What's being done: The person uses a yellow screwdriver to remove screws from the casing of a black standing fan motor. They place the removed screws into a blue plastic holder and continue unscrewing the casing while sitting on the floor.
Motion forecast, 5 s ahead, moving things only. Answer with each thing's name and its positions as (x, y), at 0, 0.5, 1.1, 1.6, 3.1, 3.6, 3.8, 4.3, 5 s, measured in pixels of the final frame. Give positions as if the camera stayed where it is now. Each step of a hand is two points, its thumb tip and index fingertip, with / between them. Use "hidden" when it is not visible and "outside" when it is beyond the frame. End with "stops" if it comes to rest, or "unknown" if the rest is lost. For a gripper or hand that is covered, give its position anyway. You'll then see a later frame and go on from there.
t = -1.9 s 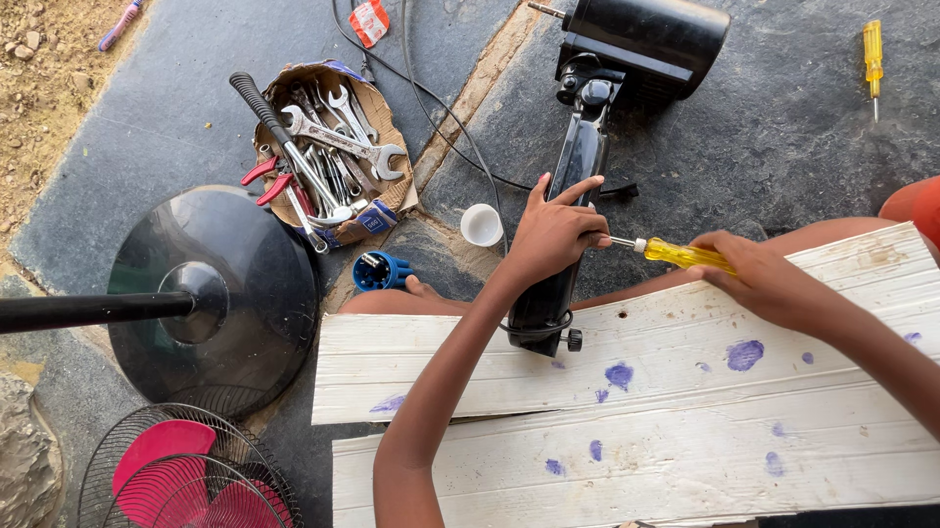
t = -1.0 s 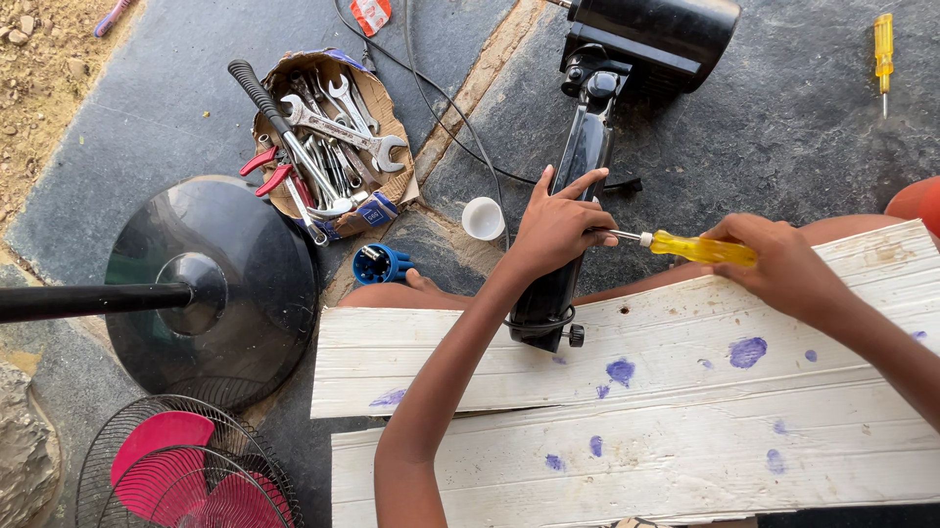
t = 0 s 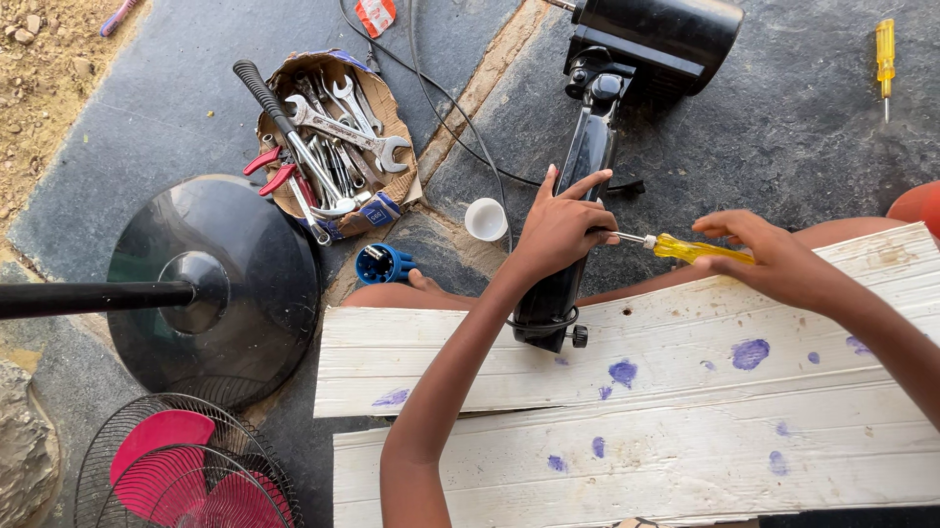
yellow-handled screwdriver: (679, 248) (680, 250) (679, 250) (677, 256) (734, 285) (686, 279) (660, 270) (619, 260) (614, 267)
black fan motor with neck casing: (595, 136) (597, 136) (597, 135) (596, 137) (592, 158) (578, 162) stops
left hand: (619, 244)/(611, 237) (618, 246)/(611, 238) (619, 245)/(612, 238) (618, 250)/(609, 241) (560, 288)/(529, 242) (547, 290)/(525, 246) (546, 287)/(527, 245) (546, 293)/(523, 249) (544, 298)/(517, 252)
right hand: (700, 262)/(698, 234) (708, 269)/(708, 241) (694, 272)/(703, 247) (696, 284)/(703, 253) (785, 308)/(771, 277) (746, 305)/(722, 262) (718, 300)/(689, 254) (676, 299)/(644, 253) (695, 309)/(639, 269)

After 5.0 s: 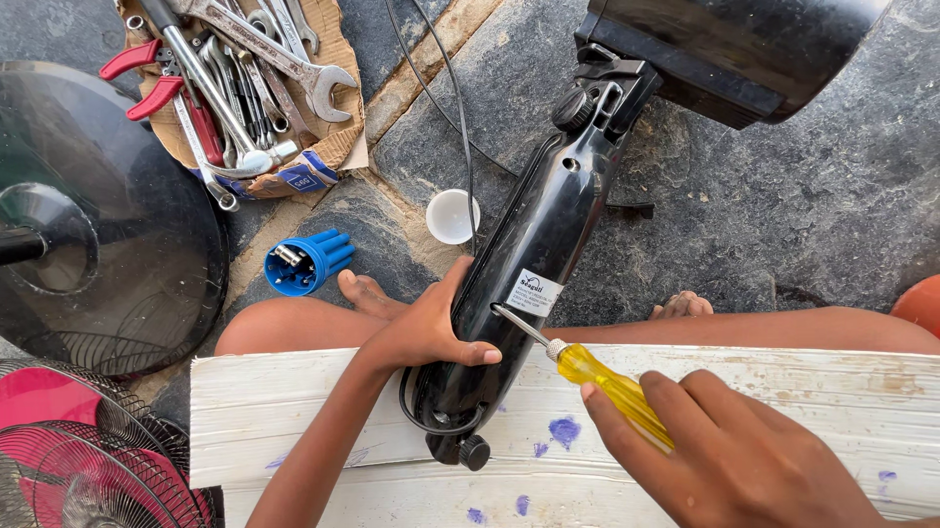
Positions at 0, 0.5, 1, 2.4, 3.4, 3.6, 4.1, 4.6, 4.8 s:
yellow-handled screwdriver: (582, 367) (580, 365) (582, 363) (590, 370) (598, 368) (592, 377) (597, 362) (614, 368) (661, 387)
right hand: (660, 451)/(610, 388) (650, 458)/(627, 385) (635, 449)/(638, 380) (653, 453)/(623, 390) (651, 456)/(642, 380) (660, 477)/(632, 413) (687, 441)/(642, 370) (695, 450)/(665, 373) (729, 451)/(712, 385)

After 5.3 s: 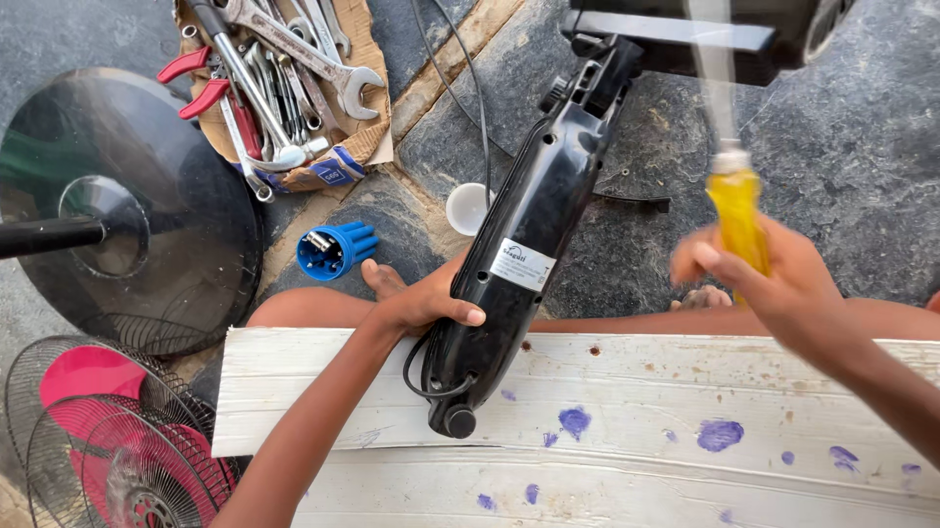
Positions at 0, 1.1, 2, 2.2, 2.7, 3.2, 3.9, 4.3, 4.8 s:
yellow-handled screwdriver: (733, 191) (895, 134) (892, 460) (688, 490) (644, 510) (606, 508) (581, 491) (553, 495) (562, 511)
black fan motor with neck casing: (573, 150) (562, 213) (658, 319) stops
left hand: (477, 322)/(499, 240) (481, 377)/(444, 248) (469, 473)/(443, 357) (463, 466)/(437, 356) (460, 459)/(432, 339) (463, 452)/(432, 338) (459, 456)/(424, 338) stops
right hand: (712, 267)/(707, 266) (823, 142)/(846, 144) (773, 484)/(802, 438) outside/(733, 489) outside outside outside outside outside

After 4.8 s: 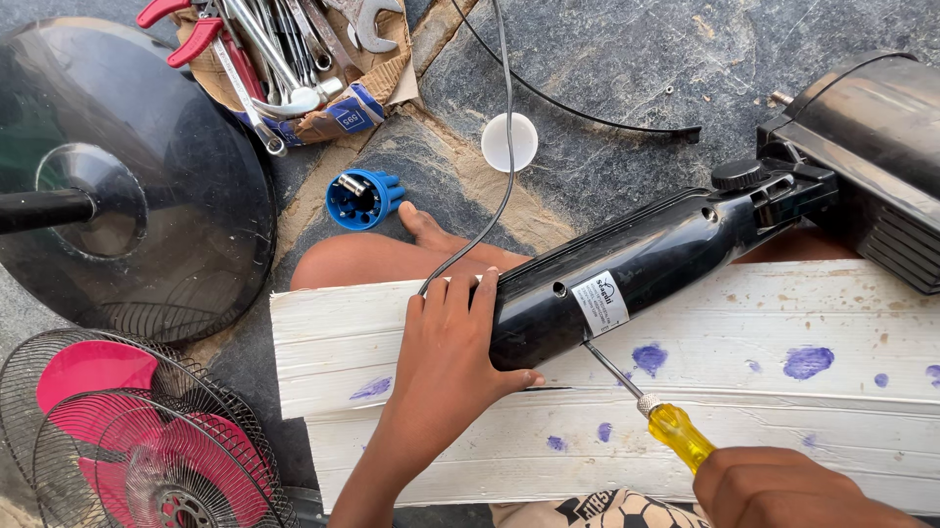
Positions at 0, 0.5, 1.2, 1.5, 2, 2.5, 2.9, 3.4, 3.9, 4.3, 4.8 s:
yellow-handled screwdriver: (670, 425) (650, 397) (639, 397) (641, 400) (644, 403) (646, 405) (650, 396) (658, 413) (684, 419) (671, 410) (673, 409)
left hand: (542, 394)/(490, 278) (541, 387)/(489, 275) (577, 408)/(576, 322) (619, 423)/(647, 402) (630, 417)/(669, 386) (628, 412)/(668, 387) (627, 401)/(669, 372) (628, 405)/(665, 383) (632, 407)/(668, 384) (637, 419)/(665, 385) (639, 411)/(687, 386)
right hand: outside outside/(729, 526) outside/(728, 525) outside/(676, 515) (795, 492)/(734, 514) (790, 494)/(739, 508) (791, 509)/(747, 509) outside outside (796, 522)/outside outside

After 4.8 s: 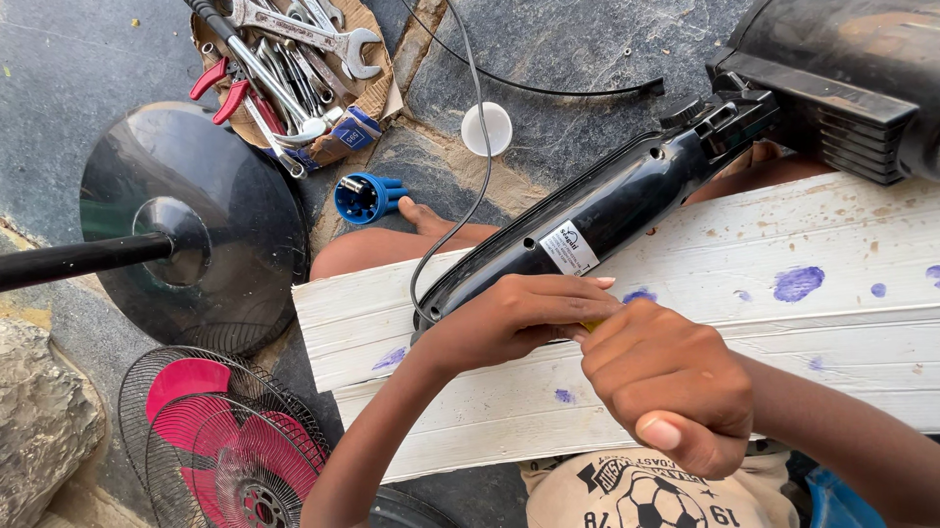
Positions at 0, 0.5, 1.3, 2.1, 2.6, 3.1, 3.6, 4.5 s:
yellow-handled screwdriver: (590, 326) (600, 330) (613, 337) hidden hidden hidden hidden hidden
left hand: (583, 345)/(619, 313) (585, 338)/(603, 311) (590, 345)/(611, 320) (638, 338)/(624, 312) (645, 351)/(632, 306) (652, 312)/(620, 306) (656, 297)/(616, 314) (614, 291)/(624, 309)
right hand: (647, 414)/(680, 426) (603, 394)/(651, 407) (603, 441)/(587, 374) (559, 365)/(560, 338) (628, 397)/(621, 420) (622, 429)/(646, 432) (634, 434)/(646, 428) (677, 402)/(665, 401)

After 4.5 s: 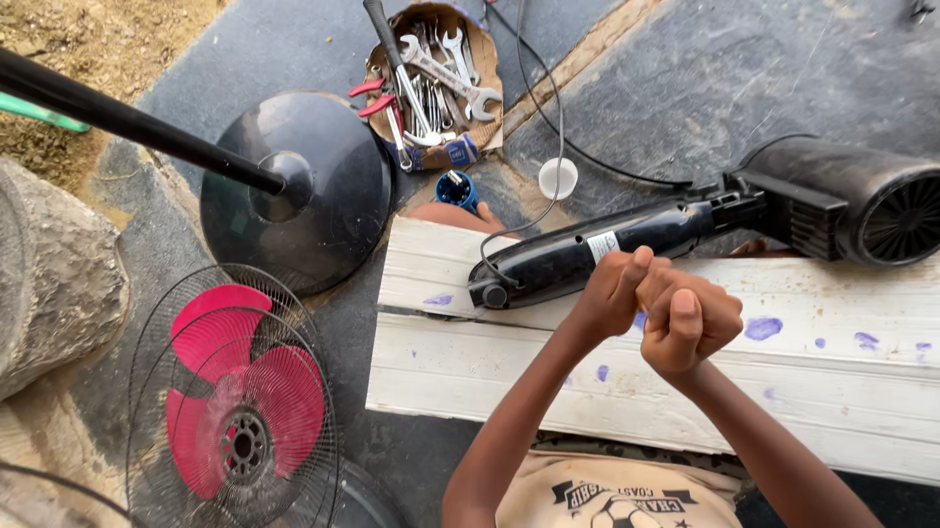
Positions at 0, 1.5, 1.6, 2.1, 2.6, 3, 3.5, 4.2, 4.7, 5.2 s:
yellow-handled screwdriver: hidden (685, 322) (685, 321) (684, 314) (688, 310) (688, 311) (688, 312) (684, 330) (685, 320) (664, 313)
left hand: (646, 254)/(644, 297) (666, 295)/(665, 311) (658, 291)/(663, 312) (659, 293)/(666, 308) (666, 279)/(682, 301) (680, 272)/(696, 293) (663, 290)/(684, 304) (674, 289)/(686, 307) (659, 290)/(672, 304) (585, 249)/(576, 246)
right hand: (684, 291)/(670, 327) (685, 349)/(722, 300) (684, 364)/(737, 365) (697, 349)/(740, 344) (701, 339)/(738, 333) (748, 347)/(718, 315) (695, 342)/(727, 334) (696, 359)/(702, 324) (708, 343)/(716, 326) (676, 342)/(707, 337)

